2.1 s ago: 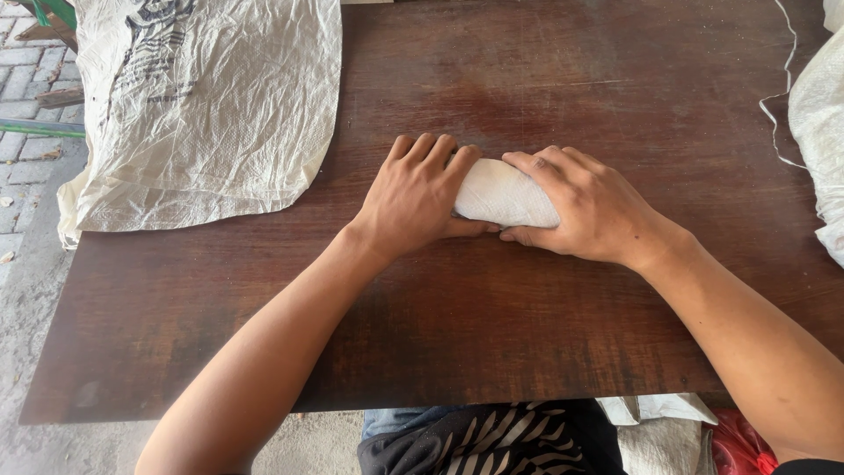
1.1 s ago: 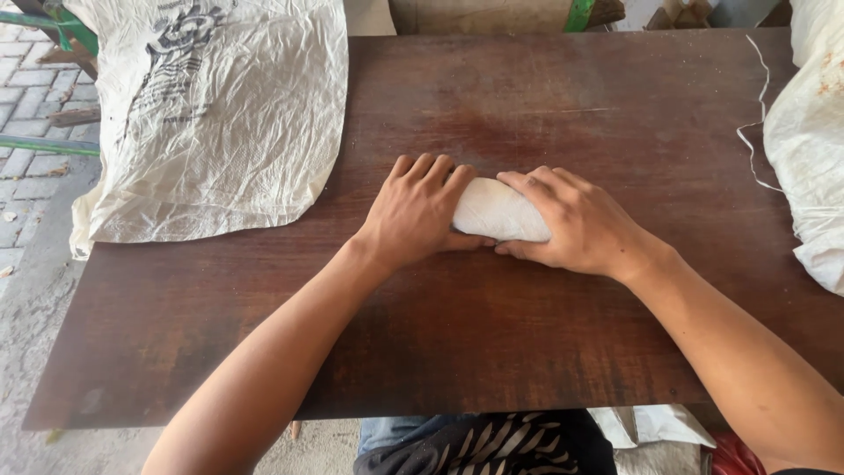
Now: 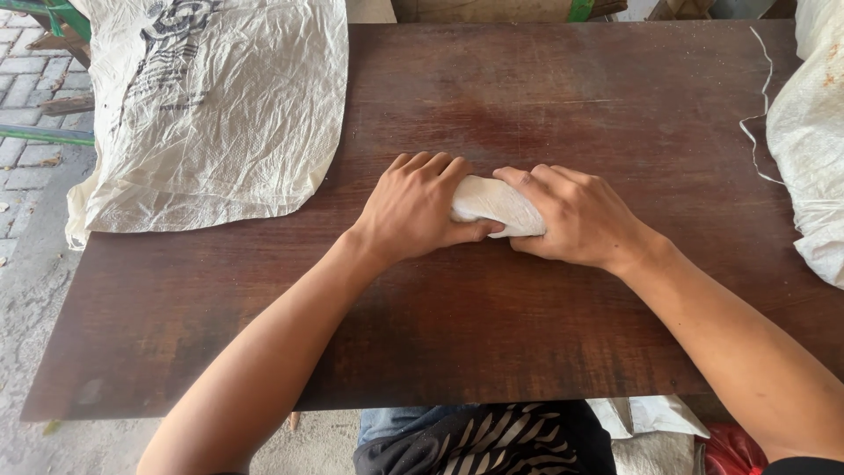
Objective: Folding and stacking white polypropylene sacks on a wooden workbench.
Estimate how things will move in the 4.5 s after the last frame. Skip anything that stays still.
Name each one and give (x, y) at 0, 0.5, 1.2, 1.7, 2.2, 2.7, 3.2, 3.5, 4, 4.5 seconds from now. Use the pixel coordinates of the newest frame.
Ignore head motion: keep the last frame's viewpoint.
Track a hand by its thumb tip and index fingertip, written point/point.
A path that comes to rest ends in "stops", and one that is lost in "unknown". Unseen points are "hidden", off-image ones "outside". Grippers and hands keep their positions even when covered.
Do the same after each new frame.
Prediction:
left hand: (497, 235)/(459, 172) (483, 241)/(466, 168) (484, 234)/(460, 177) (477, 224)/(465, 166) (468, 223)/(453, 177) (461, 202)/(463, 164) (452, 208)/(455, 165) (450, 200)/(453, 160) (444, 187)/(451, 154) (465, 210)/(444, 168)

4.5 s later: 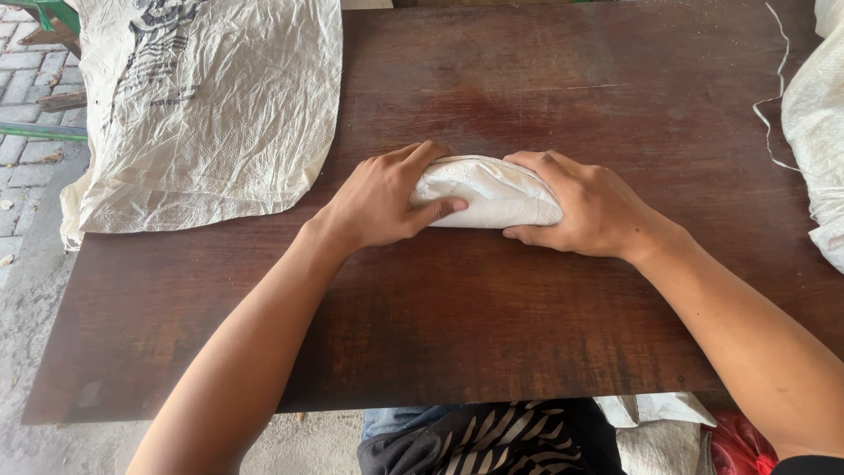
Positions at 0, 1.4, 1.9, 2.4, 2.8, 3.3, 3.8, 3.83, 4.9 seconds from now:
folded white sack: (483, 193) (483, 191) (482, 193) (482, 188) (492, 198) (532, 220) outside outside outside
large frayed white woven sack: (818, 125) (818, 125) (818, 125) (818, 125) (818, 125) (818, 125) outside outside outside
left hand: (464, 205)/(443, 162) (438, 182)/(449, 145) (437, 183)/(443, 147) (450, 182)/(447, 140) (472, 203)/(455, 152) (514, 182)/(495, 168) outside outside outside
right hand: (506, 239)/(507, 161) (505, 238)/(507, 160) (507, 238)/(510, 159) (510, 230)/(513, 163) (513, 230)/(508, 172) (565, 260)/(570, 182) outside outside outside

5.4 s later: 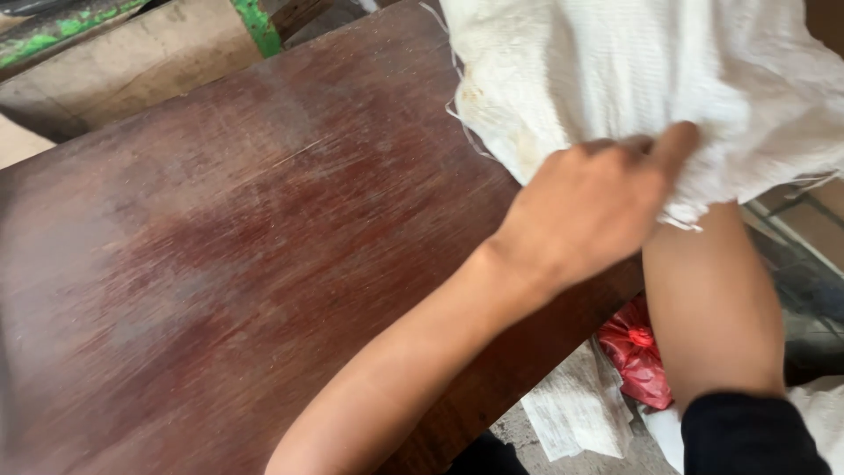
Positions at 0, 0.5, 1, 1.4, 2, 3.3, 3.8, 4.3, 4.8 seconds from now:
large frayed white woven sack: (653, 79) (643, 94) (658, 97) (689, 112) (523, 190) stops
left hand: (657, 148)/(671, 132) (641, 155)/(666, 125) (629, 179)/(661, 149) (593, 229)/(628, 197) (174, 343)/(150, 309) (10, 361)/outside (50, 363)/(30, 367) (194, 364)/(180, 358) (260, 444)/(261, 438)
right hand: (730, 69)/(691, 66) (697, 127)/(678, 121) (751, 103)/(753, 84) (666, 145)/(685, 105) (401, 409)/(372, 335) (258, 364)/(229, 323) (258, 365)/(228, 323) (261, 364)/(232, 319) (281, 329)/(205, 290)

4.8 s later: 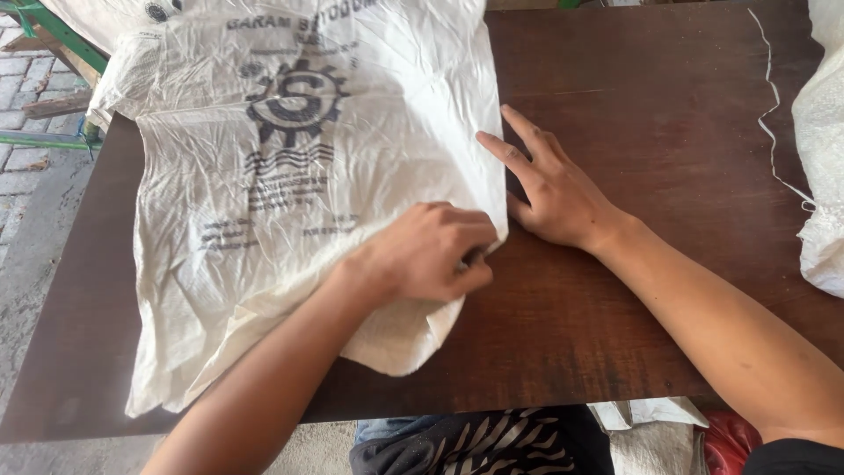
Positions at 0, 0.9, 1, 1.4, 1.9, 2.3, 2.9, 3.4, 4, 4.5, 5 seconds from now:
white sack with black gear logo: (310, 139) (356, 117) (360, 115) (364, 111) (364, 99) (388, 90) (442, 94) (482, 108) (494, 110) (498, 110) (503, 111)
left hand: (477, 257)/(473, 257) (473, 228)/(465, 218) (470, 222)/(463, 214) (458, 216)/(458, 204) (456, 215)/(452, 206) (448, 212)/(447, 201) (416, 197)/(400, 169) (389, 188)/(379, 151) (329, 161)/(278, 130) (313, 164)/(240, 133) (286, 153)/(235, 136)
right hand: (501, 200)/(480, 137) (507, 206)/(518, 192) (505, 212)/(519, 196) (495, 239)/(510, 207) (506, 180)/(516, 145) (511, 160)/(549, 149) (510, 188)/(529, 192) (494, 220)/(516, 204) (518, 196)/(518, 157) (539, 161)/(559, 143) (538, 167)/(558, 142)

